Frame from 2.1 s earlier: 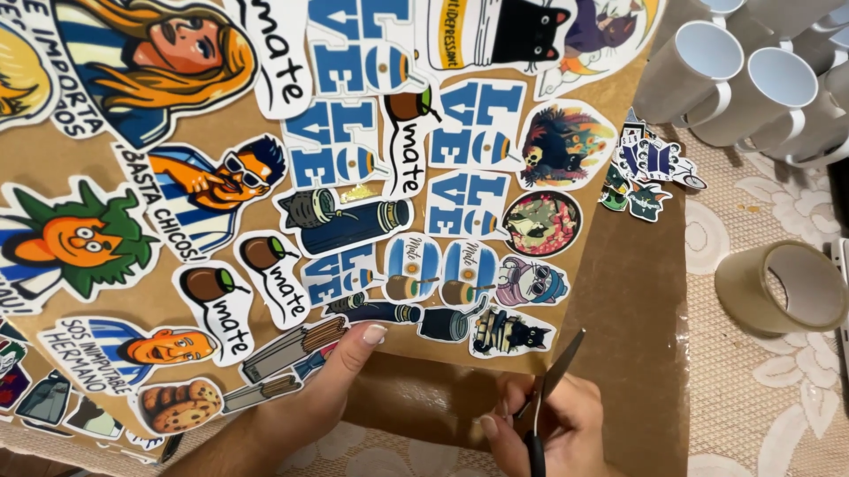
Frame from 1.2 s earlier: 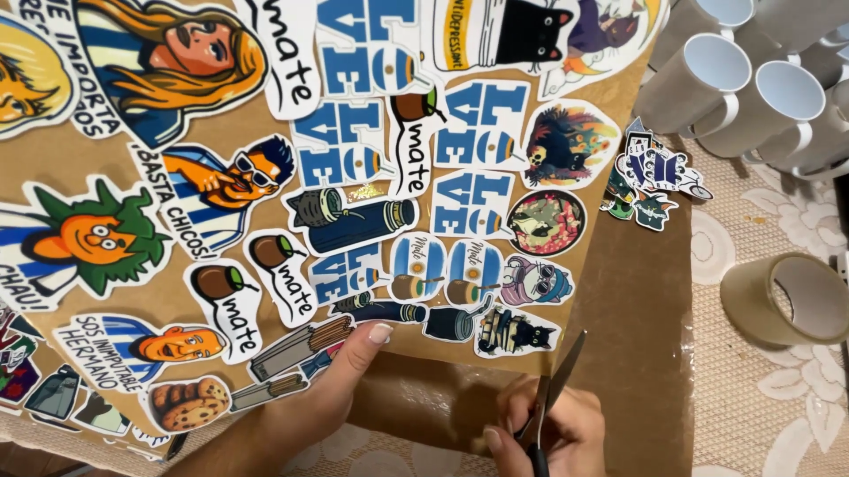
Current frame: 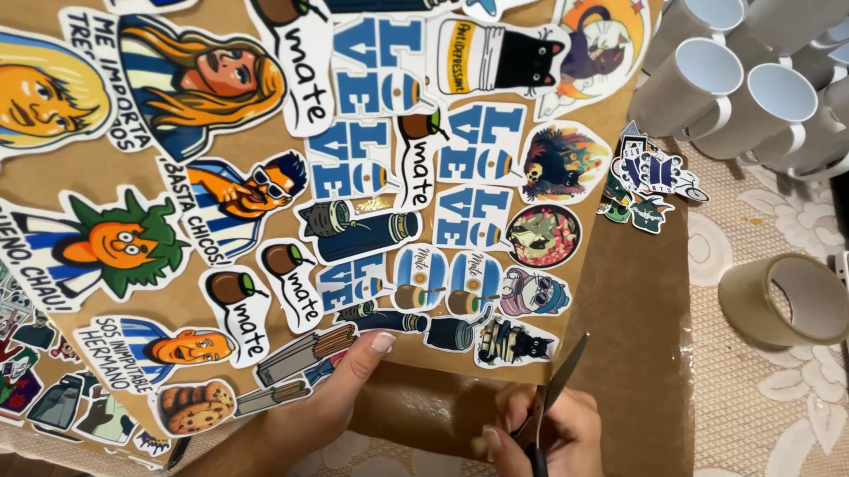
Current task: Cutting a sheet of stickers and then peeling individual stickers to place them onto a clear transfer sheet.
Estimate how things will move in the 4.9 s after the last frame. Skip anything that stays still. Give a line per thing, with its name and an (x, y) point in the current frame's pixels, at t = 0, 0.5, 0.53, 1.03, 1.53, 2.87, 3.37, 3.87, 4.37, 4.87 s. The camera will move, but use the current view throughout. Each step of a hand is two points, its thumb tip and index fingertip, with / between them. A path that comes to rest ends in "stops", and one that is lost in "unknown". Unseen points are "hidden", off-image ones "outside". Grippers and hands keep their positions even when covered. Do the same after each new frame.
kraft sheet covered with stickers: (312, 148) (316, 146) (316, 146) (309, 143) (321, 148) hidden hidden (484, 367) (466, 419) (458, 401)
black-handled scissors: (541, 411) (541, 408) (540, 409) (541, 398) (545, 394) (562, 262) (628, 242) (640, 300) (714, 327) (701, 390)
right hand: (482, 425)/(514, 436) (480, 417)/(520, 431) (479, 416)/(520, 431) (481, 414)/(512, 426) (484, 396)/(519, 415) (463, 341)/(478, 321) (577, 271)/(575, 230) (595, 298)/(578, 283) (679, 372)/(693, 302) (643, 452)/(651, 430)

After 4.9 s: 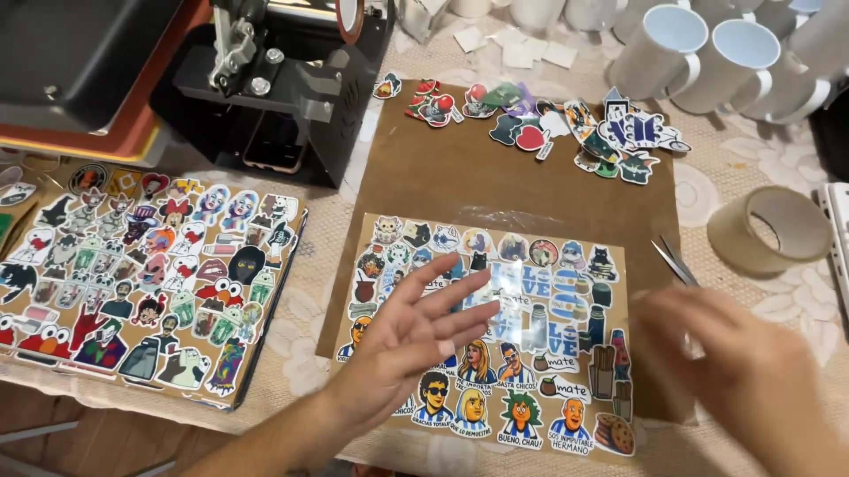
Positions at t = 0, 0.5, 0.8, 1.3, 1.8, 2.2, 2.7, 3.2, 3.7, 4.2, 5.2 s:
dark blue thermos sticker: hidden hidden hidden hidden (423, 154) (661, 242) (635, 296) (617, 288) (616, 292) (615, 292) (612, 310)
left hand: (455, 346)/(456, 261) (394, 345)/(386, 271) (359, 341)/(375, 313) (322, 318)/(339, 303) (343, 308)/(355, 286) (531, 402)/(561, 335) (531, 369)/(575, 300) (586, 361)/(607, 304) (587, 366)/(601, 306) (588, 367)/(603, 309) (526, 439)/(549, 342)
right hand: (642, 331)/(646, 309) (457, 291)/(434, 285) (394, 239)/(380, 239) (375, 134)/(381, 134) (445, 164)/(437, 159) (666, 248)/(657, 238) (638, 292)/(628, 276) (618, 287)/(612, 273) (617, 292)/(613, 277) (610, 296)/(622, 261) (624, 279)/(628, 268)

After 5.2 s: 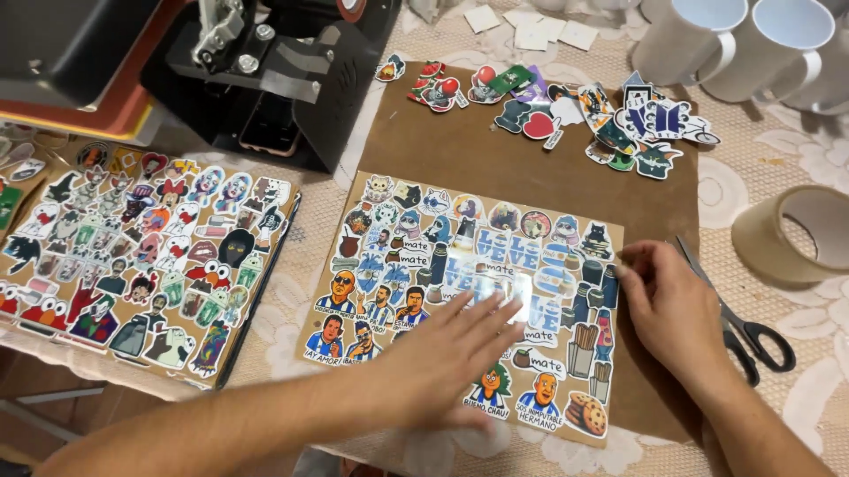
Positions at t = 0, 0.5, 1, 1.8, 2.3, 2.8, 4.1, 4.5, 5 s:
kraft sheet covered with stickers: (471, 298) (460, 301) (412, 130) (518, 284) stops
left hand: (498, 429)/(526, 328) (471, 426)/(503, 394) (307, 274)/(262, 337) (444, 418)/(436, 455) (519, 263)/(518, 198) (527, 263)/(515, 199) (256, 140)/(266, 142) (359, 184)/(366, 183) (400, 127)/(406, 135)
right hand: (621, 267)/(628, 257) (696, 257)/(704, 257) (753, 265)/(761, 262) (702, 246)/(714, 239) (525, 225)/(540, 176) (636, 226)/(666, 184) (568, 374)/(575, 346) (556, 428)/(558, 381) (595, 379)/(600, 382)

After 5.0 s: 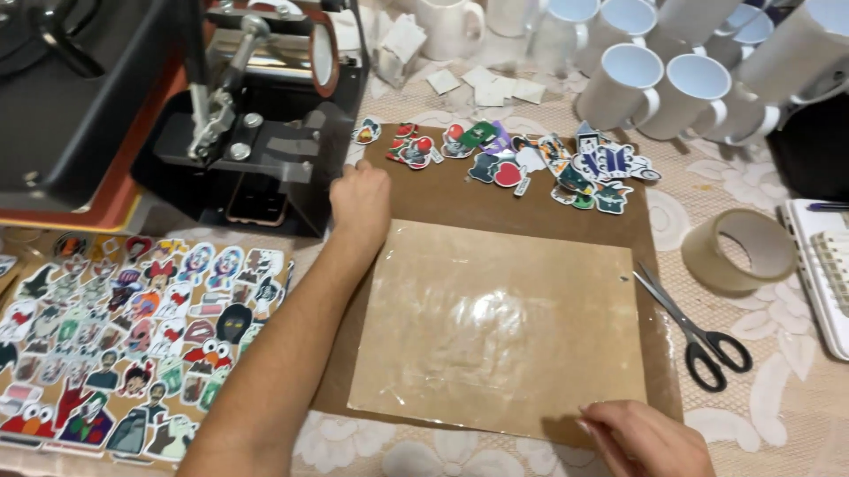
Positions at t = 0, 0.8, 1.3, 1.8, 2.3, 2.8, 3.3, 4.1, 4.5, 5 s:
game controller sticker: (484, 167) (484, 167) (484, 167) (484, 167) (484, 167) (466, 291) (495, 366) (493, 381) (506, 296) (414, 238)
left hand: (367, 185)/(374, 191) (362, 179)/(369, 177) (362, 167)/(367, 166) (419, 198)/(431, 196) (393, 294)/(402, 274) (420, 322)/(419, 315) (447, 369)/(482, 375) (476, 386)/(493, 387) (414, 390)/(431, 302) (412, 322)/(396, 275)
right hand: (581, 416)/(586, 418) (620, 343)/(588, 324) (583, 310)/(583, 298) (540, 222)/(551, 224) (484, 181)/(485, 163) (506, 309)/(493, 294) (554, 405)/(525, 392) (532, 428)/(528, 420) (527, 305)/(530, 292) (425, 230)/(432, 227)

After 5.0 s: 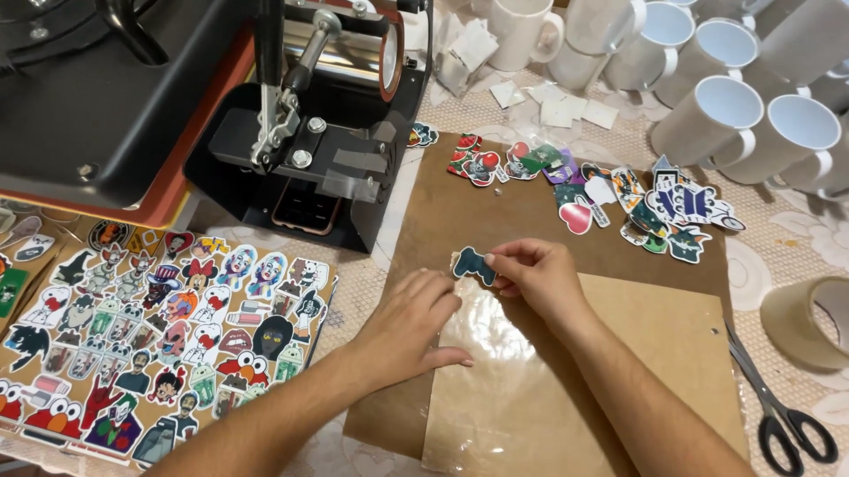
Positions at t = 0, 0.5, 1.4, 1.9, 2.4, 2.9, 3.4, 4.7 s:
small piece of clear tape: hidden hidden hidden hidden (360, 168) (363, 174) (559, 273) outside
left hand: (470, 363)/(456, 308) (473, 358)/(453, 267) (473, 362)/(462, 269) (386, 245)/(376, 244) (332, 176)/(328, 181) (331, 190)/(329, 186) (541, 272)/(531, 266) outside/(843, 382)
right hand: (488, 261)/(493, 257) (485, 261)/(483, 261) (491, 265)/(497, 250) (492, 264)/(496, 254) (490, 267)/(495, 259) (489, 267)/(493, 259) (663, 208)/(658, 196) (763, 412)/(758, 375)

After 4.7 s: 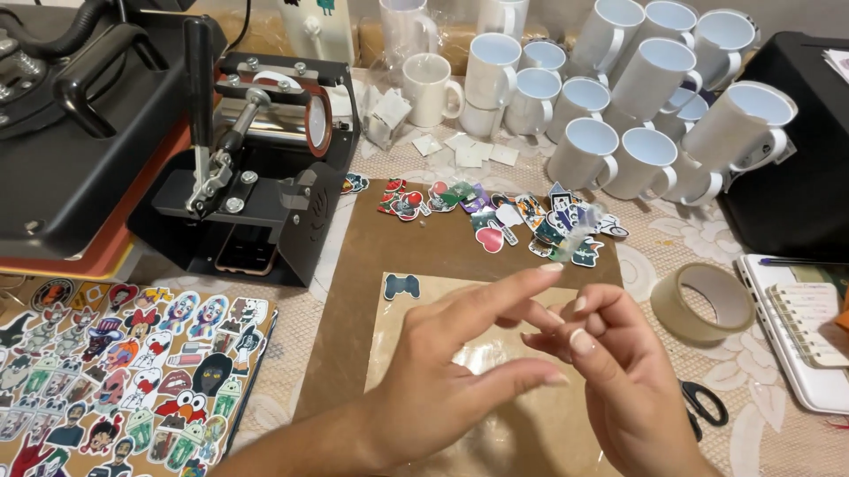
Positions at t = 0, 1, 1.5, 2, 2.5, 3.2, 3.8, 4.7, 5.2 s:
small piece of clear tape: (573, 244) (551, 264) (521, 216) (502, 210) (500, 222) (589, 277) (444, 244) (503, 233) (466, 206)
left hand: (564, 374)/(552, 273) (566, 356)/(540, 291) (551, 334)/(505, 241) (529, 325)/(482, 234) (524, 319)/(485, 256) (534, 345)/(544, 315) (493, 339)/(435, 282) (469, 302)/(461, 252) (453, 289)/(436, 234)
right hand: (575, 336)/(577, 313) (579, 314)/(526, 315) (571, 317)/(553, 311) (550, 324)/(562, 306) (562, 315)/(566, 299) (601, 303)/(607, 298) (692, 319)/(696, 317) (736, 364)/(731, 349) (677, 376)/(662, 366)

